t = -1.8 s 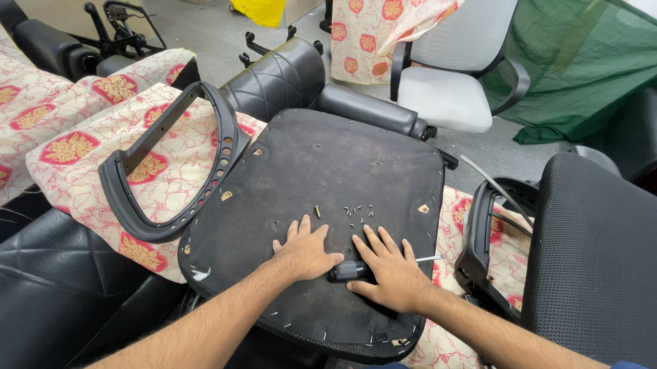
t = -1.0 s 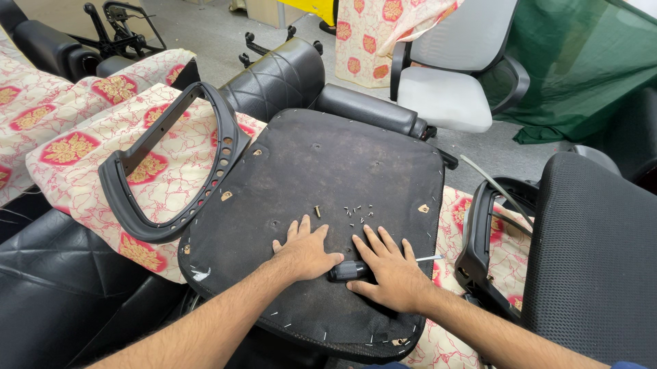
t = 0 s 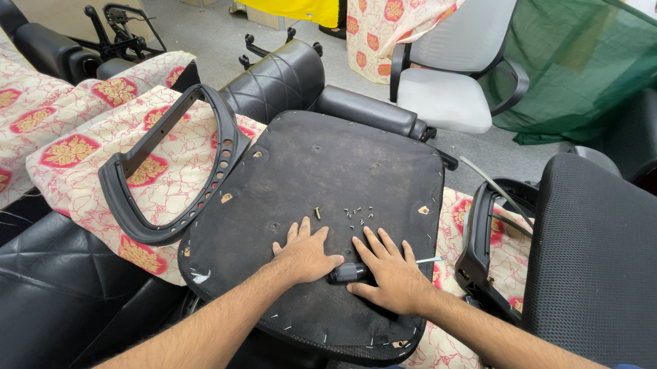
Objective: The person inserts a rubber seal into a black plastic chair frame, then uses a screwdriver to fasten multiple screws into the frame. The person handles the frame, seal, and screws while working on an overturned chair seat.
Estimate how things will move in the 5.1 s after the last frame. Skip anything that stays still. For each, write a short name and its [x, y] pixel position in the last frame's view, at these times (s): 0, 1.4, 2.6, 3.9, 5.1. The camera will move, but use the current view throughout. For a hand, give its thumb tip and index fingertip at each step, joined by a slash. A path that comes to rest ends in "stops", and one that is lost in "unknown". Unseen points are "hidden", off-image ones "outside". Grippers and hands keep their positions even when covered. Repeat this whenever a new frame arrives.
black plastic armrest frame: [221, 166] [221, 166] [221, 166] [221, 166] [219, 144]

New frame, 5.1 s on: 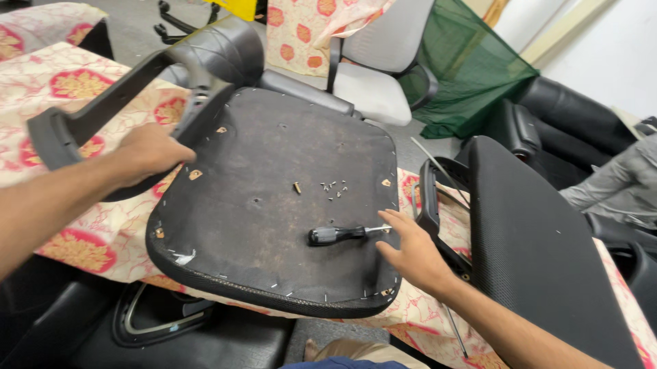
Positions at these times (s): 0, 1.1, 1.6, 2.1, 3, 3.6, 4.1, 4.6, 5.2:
black plastic armrest frame: [190, 125] [373, 139] [350, 151] [350, 151] [333, 167] [332, 163] [332, 159] stops
gray rubber seal strip: [452, 181] [449, 132] [476, 167] [454, 150] [314, 190] [309, 199] stops
left hand: [190, 160]/[169, 151] [372, 169]/[344, 143] [367, 146]/[369, 159] [342, 129]/[337, 132] [226, 187]/[214, 169] [231, 194]/[213, 173] [228, 202]/[212, 162] [290, 224]/[288, 218] [289, 222]/[295, 212]
right hand: [381, 245]/[383, 212] [455, 137]/[452, 132] [375, 151]/[370, 134] [437, 113]/[431, 119] [322, 176]/[323, 181] [313, 189]/[329, 187] [313, 192]/[320, 164] [311, 190]/[323, 158] [313, 189]/[325, 156]

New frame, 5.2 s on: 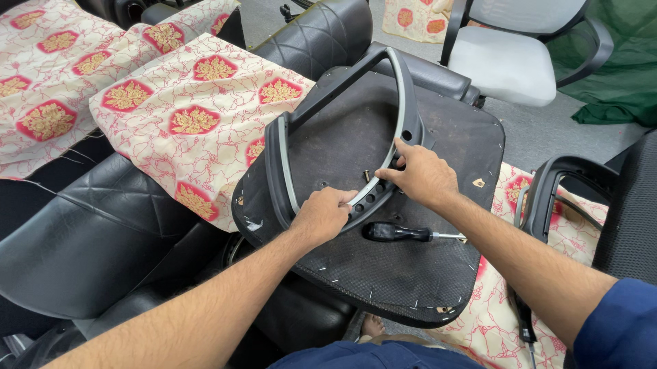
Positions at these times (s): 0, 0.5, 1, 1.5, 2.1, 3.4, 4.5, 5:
black plastic armrest frame: [403, 144] [403, 146] [403, 154] stops
gray rubber seal strip: [373, 182] [374, 181] [388, 163] [374, 181] [376, 181] [377, 181] [382, 176] [386, 159]
left hand: [348, 207]/[357, 197] [359, 198]/[361, 200] [294, 176]/[274, 127] [289, 155]/[287, 161] [285, 129]/[287, 144] [315, 213]/[309, 187] [317, 227]/[308, 222] [344, 215]/[339, 216]
right hand: [379, 176]/[400, 141] [375, 181]/[395, 143] [330, 206]/[331, 181] [300, 222]/[304, 219] [308, 224]/[303, 219] [327, 224]/[324, 221] [338, 220]/[329, 221] [347, 208]/[346, 203]

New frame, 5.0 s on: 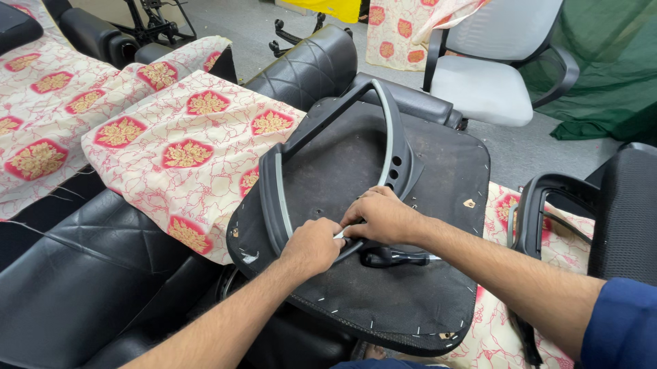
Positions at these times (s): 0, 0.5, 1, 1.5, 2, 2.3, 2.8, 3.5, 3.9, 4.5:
black plastic armrest frame: [393, 179] [398, 194] [398, 188] [396, 191] [372, 218] [343, 216] [337, 220] stops
gray rubber seal strip: [380, 184] [387, 191] [374, 207] [381, 198] [357, 212] [339, 205] [347, 210] [320, 208] stops
left hand: [342, 241]/[337, 242] [336, 247]/[337, 250] [366, 224]/[370, 232] [398, 235]/[379, 211] [331, 233]/[348, 217] [301, 217]/[322, 207] [335, 250]/[347, 215] [401, 206]/[388, 216] [408, 207]/[385, 228] [409, 207]/[386, 227]
right hand: [345, 234]/[343, 229] [354, 232]/[348, 224] [377, 211]/[383, 178] [387, 203]/[388, 167] [395, 193]/[400, 177] [400, 207]/[396, 204] [414, 207]/[405, 206] [413, 204]/[403, 205] [413, 204]/[402, 204] [416, 199]/[410, 188]

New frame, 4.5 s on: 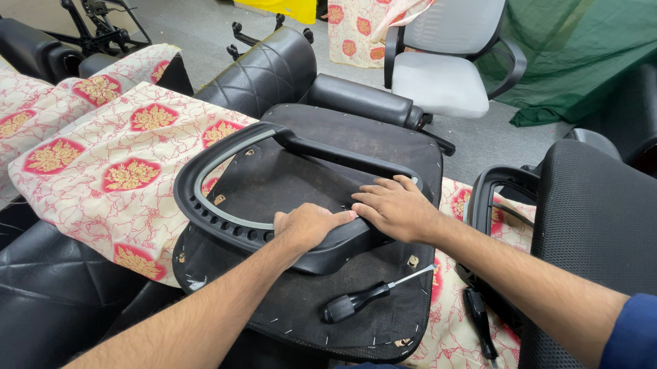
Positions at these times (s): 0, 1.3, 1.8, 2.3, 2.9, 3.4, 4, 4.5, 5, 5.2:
black plastic armrest frame: [277, 238] [279, 236] [285, 223] [323, 102] [272, 190] [257, 217] [226, 221] [214, 209] [222, 217] [224, 219]
gray rubber seal strip: [262, 225] [295, 225] [300, 207] hidden hidden hidden hidden hidden hidden hidden
left hand: [355, 218]/[336, 238] [308, 281]/[300, 213] [283, 251]/[293, 212] [346, 99]/[340, 76] [250, 173]/[254, 163] [225, 196]/[231, 194] [339, 263]/[322, 227] [327, 221]/[317, 200] [343, 234]/[316, 220] [344, 237]/[317, 225]
right hand: [360, 210]/[357, 196] [415, 176]/[412, 189] [445, 147]/[413, 162] [372, 175]/[364, 195] [382, 196]/[378, 204] [363, 208]/[358, 222] [337, 235]/[326, 247] [339, 223]/[339, 205] [363, 232]/[359, 226] [365, 227]/[364, 223]

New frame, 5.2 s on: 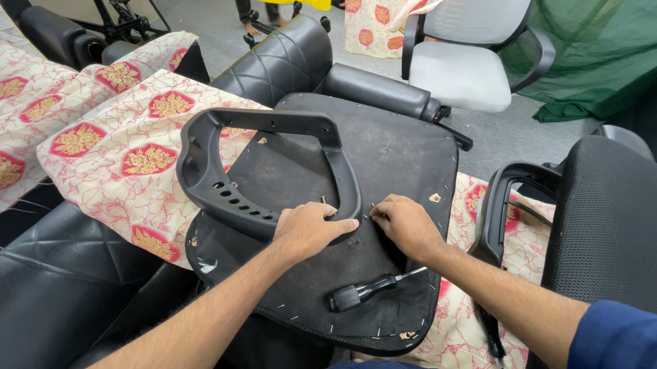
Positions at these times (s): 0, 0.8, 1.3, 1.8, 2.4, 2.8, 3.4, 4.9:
black-handled flathead screwdriver: [381, 284] [381, 284] [381, 284] [381, 284] [381, 284] [381, 284] [381, 284] [451, 234]
small metal screw: hidden hidden [375, 206] [373, 195] [337, 221] [334, 226] [331, 229] [324, 248]
left hand: [354, 226]/[328, 215] [358, 229]/[334, 223] [358, 227]/[335, 219] [356, 231]/[335, 226] [336, 233]/[335, 226] [338, 241]/[331, 229] [343, 242]/[329, 225] [336, 275]/[328, 241]
right hand: [376, 218]/[375, 215] [375, 217]/[382, 213] [377, 214]/[381, 211] [377, 194]/[377, 200] [338, 224]/[344, 221] [334, 229]/[343, 224] [359, 209]/[360, 212] [438, 228]/[445, 226]

